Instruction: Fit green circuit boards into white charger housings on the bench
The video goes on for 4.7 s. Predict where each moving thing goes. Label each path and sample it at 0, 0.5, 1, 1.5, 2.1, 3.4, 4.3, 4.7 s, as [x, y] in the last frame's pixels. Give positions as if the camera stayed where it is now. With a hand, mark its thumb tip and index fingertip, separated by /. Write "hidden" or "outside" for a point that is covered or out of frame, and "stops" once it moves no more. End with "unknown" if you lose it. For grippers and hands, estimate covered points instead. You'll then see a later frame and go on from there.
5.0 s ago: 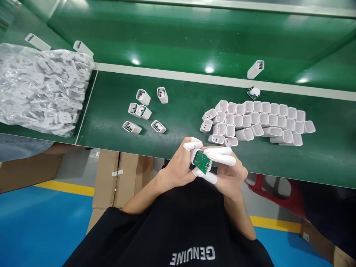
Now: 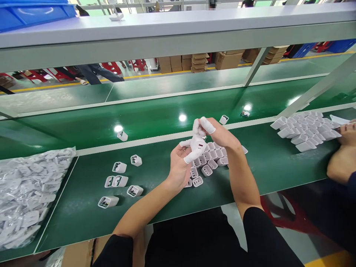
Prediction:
white charger housing: [198, 145] [171, 122] [166, 122] [85, 161] stops
green circuit board: [203, 136] [203, 136] [203, 136] [202, 136] [204, 139] [204, 120] [196, 150] [205, 170]
green circuit board: [245, 113] [245, 113] [245, 113] [245, 113] [245, 113] [200, 116] [192, 141] [192, 141]
left hand: [202, 151]/[194, 142] [177, 127]/[167, 122] [169, 124]/[165, 124] [176, 118]/[173, 119] [182, 121]/[178, 123] [153, 106]/[174, 111] [166, 167]/[171, 168] [167, 167]/[170, 168]
right hand: [200, 116]/[201, 136] [275, 103]/[233, 122] [297, 104]/[251, 120] [204, 136]/[203, 133] [203, 139]/[204, 134] [201, 124]/[202, 120] [191, 155]/[191, 143] [197, 172]/[200, 160]

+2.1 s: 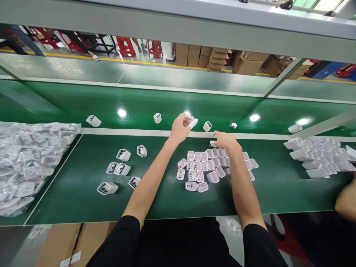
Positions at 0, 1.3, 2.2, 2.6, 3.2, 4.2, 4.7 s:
white charger housing: [182, 163] [182, 163] [180, 162] [177, 159] [186, 203] [187, 208] [188, 208]
green circuit board: [213, 143] [217, 123] [211, 154] [216, 177] [202, 215] [198, 218] [198, 217]
green circuit board: [233, 125] [218, 119] [205, 141] stops
left hand: [199, 121]/[193, 121] [175, 99]/[194, 108] [172, 165]/[177, 166] [173, 164]/[175, 166] [187, 214]/[185, 193] [187, 213]/[195, 200] [188, 212]/[196, 199]
right hand: [213, 142]/[214, 138] [213, 127]/[214, 123] [204, 159]/[206, 147] [207, 179]/[213, 167] [201, 236]/[208, 209] [192, 240]/[202, 215] [193, 234]/[202, 211]

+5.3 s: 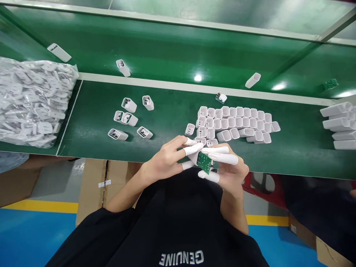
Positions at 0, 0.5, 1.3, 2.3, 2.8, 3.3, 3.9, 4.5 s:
white charger housing: [195, 156] [195, 157] [184, 155] [187, 151] [225, 90] [178, 45] [162, 34] [162, 34]
white charger housing: [253, 80] [253, 80] [253, 80] [253, 80] [253, 80] [253, 80] [192, 58] [232, 87]
left hand: [194, 159]/[206, 145] [195, 160]/[206, 146] [188, 172]/[187, 149] [187, 160]/[178, 147] [188, 116]/[177, 103] [169, 71]/[170, 61] [183, 77]/[180, 71] [217, 102]/[218, 94]
right hand: [197, 172]/[210, 156] [196, 167]/[205, 152] [186, 166]/[188, 145] [182, 151]/[187, 146] [220, 151]/[218, 139] [218, 152]/[219, 151] [217, 152]/[216, 153] [221, 152]/[217, 155]

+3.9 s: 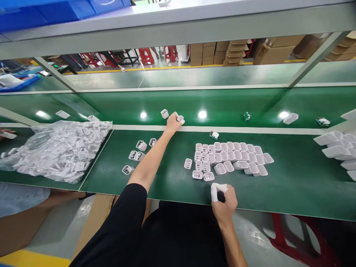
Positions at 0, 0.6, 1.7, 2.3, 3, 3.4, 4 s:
green circuit board: [214, 135] [214, 135] [236, 127] [222, 142] [219, 140] [215, 136] [207, 123]
white charger housing: [180, 119] [214, 131] [199, 120] [202, 128] [202, 128] [200, 125] [193, 118]
left hand: [183, 122]/[180, 118] [212, 138]/[210, 132] [209, 124]/[207, 124] [211, 132]/[204, 125] [210, 131]/[206, 124] [208, 132]/[202, 126] [210, 125]/[204, 113]
right hand: [215, 185]/[213, 187] [218, 185]/[215, 188] [205, 127]/[214, 108] [196, 140]/[205, 115] [196, 136]/[201, 114] [196, 133]/[199, 111] [204, 125]/[192, 112]

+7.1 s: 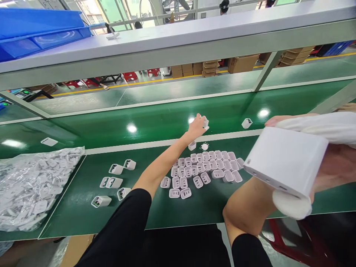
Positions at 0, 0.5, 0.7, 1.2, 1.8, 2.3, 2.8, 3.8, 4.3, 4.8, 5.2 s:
white charger housing: hidden hidden hidden [165, 155] [101, 155] [105, 153] [75, 151] [132, 138] [94, 146] stops
green circuit board: [173, 152] [173, 152] [173, 152] [173, 152] [173, 152] [173, 152] [173, 152] [173, 153] [176, 151] [188, 123] [176, 134]
white charger housing: [205, 123] [219, 142] [219, 140] [218, 142] stops
left hand: [206, 128]/[206, 124] [214, 147]/[218, 145] [218, 146]/[220, 138] [169, 179]/[173, 146] [166, 156]/[161, 149] [162, 155]/[158, 151] [161, 139]/[158, 138] [151, 133]/[146, 127] [157, 126]/[154, 124] unknown

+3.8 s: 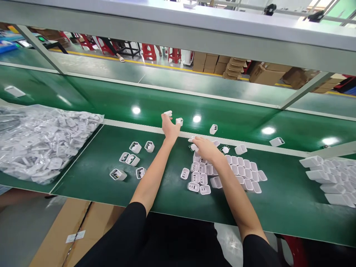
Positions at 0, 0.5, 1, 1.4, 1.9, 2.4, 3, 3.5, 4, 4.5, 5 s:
white charger housing: [179, 122] [159, 120] stops
green circuit board: [194, 146] [195, 146] [238, 124] [222, 131] [230, 139] [222, 144] [221, 146] [220, 143] [219, 140] [212, 126] [214, 130]
white charger housing: [215, 143] [215, 143] [213, 142] [211, 141] [210, 132] [209, 137] [209, 137] [208, 138] [211, 139] [207, 133] [208, 137]
left hand: [177, 121]/[173, 113] [188, 116]/[185, 113] unknown
right hand: [200, 149]/[190, 145] [199, 150]/[192, 146] [238, 121]/[234, 115] [220, 136]/[221, 123] [222, 151]/[240, 129] [220, 156]/[237, 137] [219, 154]/[232, 139] [218, 152]/[230, 134] [216, 150]/[223, 130] [213, 144]/[217, 123] [215, 146]/[219, 128]

